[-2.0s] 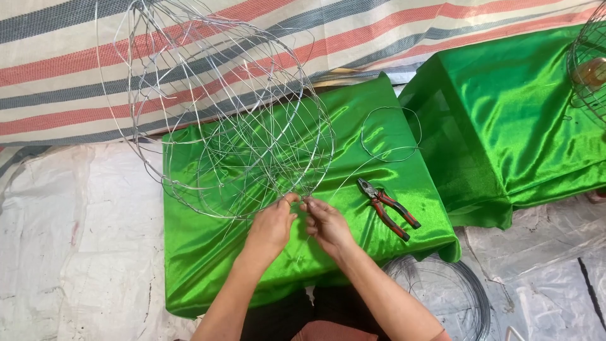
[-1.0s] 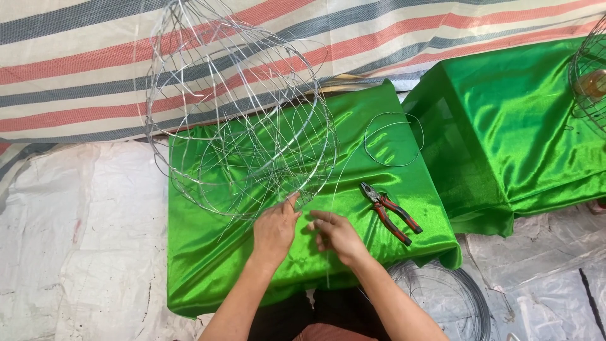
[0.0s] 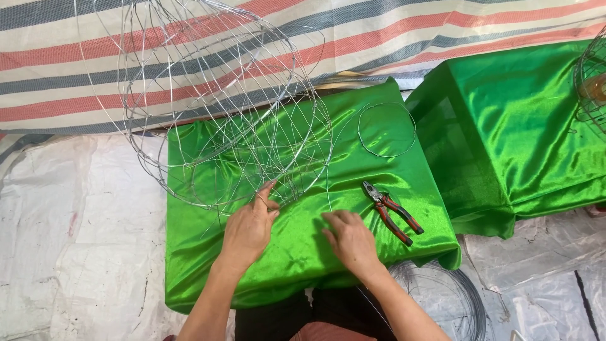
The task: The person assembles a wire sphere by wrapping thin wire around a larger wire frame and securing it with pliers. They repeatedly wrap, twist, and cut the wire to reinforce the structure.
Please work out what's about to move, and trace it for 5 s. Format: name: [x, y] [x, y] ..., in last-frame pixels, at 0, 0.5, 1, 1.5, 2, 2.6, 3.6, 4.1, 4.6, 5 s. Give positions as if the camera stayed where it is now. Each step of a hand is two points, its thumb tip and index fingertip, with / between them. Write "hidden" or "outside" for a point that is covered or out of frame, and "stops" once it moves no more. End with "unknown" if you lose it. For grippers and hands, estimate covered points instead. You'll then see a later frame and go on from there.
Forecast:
silver wire sphere frame: [227, 109] [238, 128] [252, 133] [250, 130] [250, 130] [255, 131] [245, 136] stops
long thin wire strand: [330, 207] [330, 207] [330, 207] [330, 207] [330, 207] [330, 207] [330, 207] [334, 222] [335, 215] [366, 207]
left hand: [274, 209]/[272, 184] [287, 229]/[291, 208] [297, 253]/[294, 227] [252, 252]/[252, 242] [255, 240]/[256, 234] [242, 223]/[240, 217] [244, 253]/[234, 240] [259, 262]/[260, 253] [275, 271]/[277, 265] [286, 273]/[288, 266]
right hand: [324, 231]/[323, 215] [296, 229]/[292, 219] [301, 239]/[301, 225] [337, 234]/[346, 229] [338, 235]/[346, 228] [303, 256]/[302, 246] [349, 243]/[352, 247] [348, 231]/[355, 241] [353, 219]/[351, 225] [402, 221]/[396, 216]

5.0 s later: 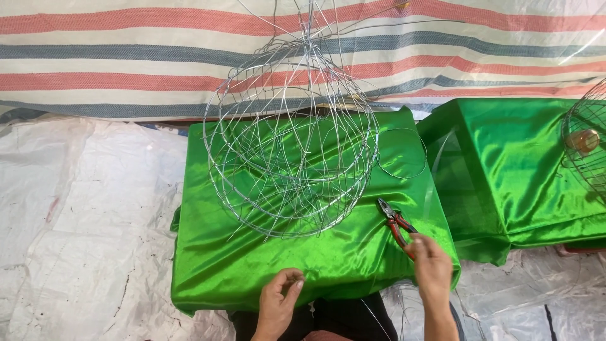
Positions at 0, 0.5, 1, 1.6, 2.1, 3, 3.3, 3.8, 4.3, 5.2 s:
silver wire sphere frame: [291, 142] [291, 142] [291, 142] [291, 142] [291, 142] [301, 144] stops
red and black pliers: [395, 222] [395, 222] [395, 222] [395, 222] [395, 222] [395, 222] [395, 222] [395, 222] [401, 231] [461, 232]
long thin wire strand: [388, 225] [348, 252] [305, 280] [310, 263] [311, 268] [328, 255] stops
left hand: [302, 283]/[304, 276] [294, 285]/[301, 276] [262, 296]/[252, 266] [204, 277]/[180, 265] [182, 256]/[144, 262] [313, 228]/[314, 210] [318, 223]/[317, 223] [314, 226]/[316, 224] [340, 275]/[351, 266] [292, 242]/[290, 233]
right hand: [417, 242]/[410, 237] [357, 271]/[351, 266] [352, 257]/[332, 260] [370, 252]/[367, 249] [363, 251]/[363, 254] [325, 220]/[329, 213] [326, 217]/[336, 217] [354, 227]/[351, 220] [415, 242]/[421, 235] [427, 250]/[423, 221]

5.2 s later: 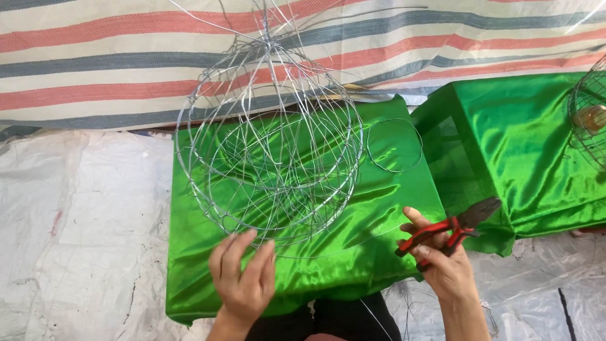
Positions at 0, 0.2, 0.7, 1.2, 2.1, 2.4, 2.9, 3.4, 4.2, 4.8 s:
silver wire sphere frame: [270, 144] [268, 144] [261, 149] [260, 148] [260, 148] [259, 146] [263, 145] [261, 148] [261, 149] [260, 154]
red and black pliers: [453, 227] [412, 231] [362, 237] [343, 228] [348, 231] [355, 259] [324, 261] [315, 258] [348, 240] [329, 232]
left hand: [272, 251]/[269, 242] [282, 231]/[279, 217] [285, 228]/[286, 227] [288, 230]/[284, 228] [291, 223]/[288, 220] [287, 223]/[284, 221] [279, 243]/[260, 227] [283, 236]/[275, 225] [282, 235]/[273, 226] [286, 235]/[274, 232]
right hand: [417, 249]/[412, 218] [395, 254]/[393, 227] [383, 243]/[368, 234] [349, 231]/[352, 206] [378, 239]/[360, 209] [354, 290]/[349, 276] [321, 293]/[309, 273] [310, 287]/[302, 263] [350, 248]/[354, 234] [340, 230]/[338, 202]

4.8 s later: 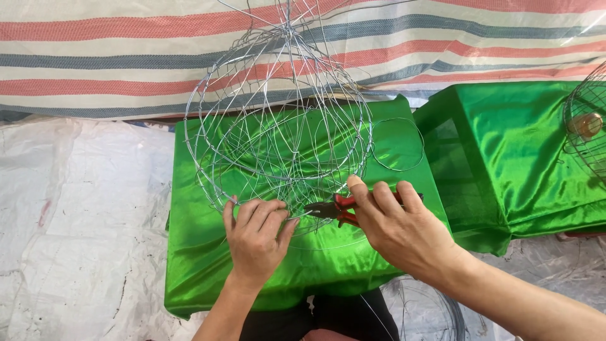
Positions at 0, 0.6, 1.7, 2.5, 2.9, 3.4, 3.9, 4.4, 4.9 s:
silver wire sphere frame: [278, 134] [282, 135] [285, 121] [285, 121] [285, 121] [285, 121] [285, 121] [280, 116] [281, 118]
red and black pliers: [348, 209] [351, 212] [395, 219] [397, 205] stops
left hand: [299, 217]/[287, 214] [303, 218]/[292, 213] [282, 217]/[266, 198] [267, 227]/[258, 214] [299, 156]/[284, 126] [304, 123]/[267, 103] [317, 135]/[293, 103] [314, 127]/[308, 115] [309, 123]/[307, 112]
right hand: [356, 210]/[355, 183] [374, 212]/[365, 186] [393, 243]/[397, 222] [394, 224]/[401, 207] [345, 191]/[339, 177] [338, 169]/[340, 150] [321, 179]/[330, 153] [321, 158]/[323, 139] [324, 152]/[314, 137]

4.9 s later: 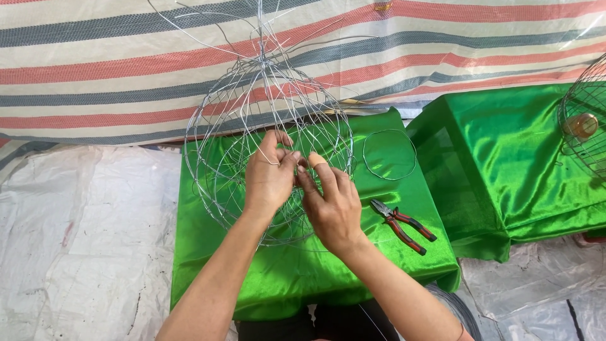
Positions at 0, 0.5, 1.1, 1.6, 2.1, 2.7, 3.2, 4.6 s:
long thin wire strand: [311, 250] [311, 250] [311, 250] [311, 250] [308, 256] [291, 321] outside [284, 306]
left hand: [297, 155]/[295, 145] [300, 155]/[295, 134] [308, 137]/[299, 140] [296, 138]/[290, 142] [249, 286]/[248, 275] [286, 322]/[279, 305] outside [186, 332]/[185, 317]
right hand: [312, 183]/[301, 170] [309, 185]/[318, 156] [304, 187]/[314, 155] [302, 185]/[306, 152] [345, 267]/[343, 255] [345, 299]/[341, 297] [343, 314]/[323, 315] [379, 289]/[369, 285]

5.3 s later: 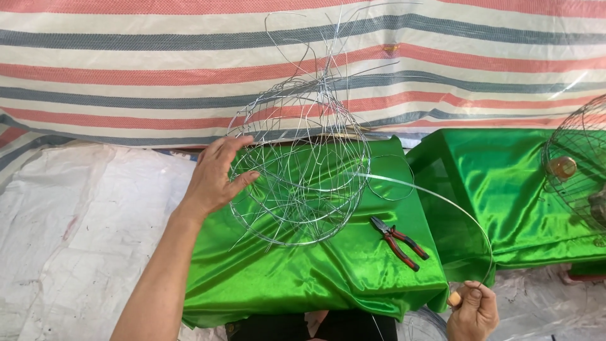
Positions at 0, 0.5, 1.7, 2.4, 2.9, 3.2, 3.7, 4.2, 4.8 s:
silver wire sphere frame: [298, 163] [297, 167] [262, 176] [261, 177] [264, 179] [264, 179] [264, 179] [267, 185] [269, 184]
long thin wire strand: [447, 201] [459, 166] [379, 180] [375, 245] [379, 251] stops
left hand: [257, 174]/[253, 140] [272, 173]/[256, 175] [268, 186]/[253, 207] [283, 191]/[270, 196] [261, 222]/[259, 207] [225, 258]/[215, 239] [270, 282]/[258, 262] [274, 278]/[264, 266] [272, 284]/[253, 262]
right hand: [476, 288]/[468, 286] [477, 288]/[469, 284] [400, 273]/[391, 272] [373, 289]/[375, 274] [378, 281]/[381, 267] [350, 282]/[347, 267] [308, 280]/[302, 273] [294, 285]/[288, 267] [275, 285]/[282, 264]

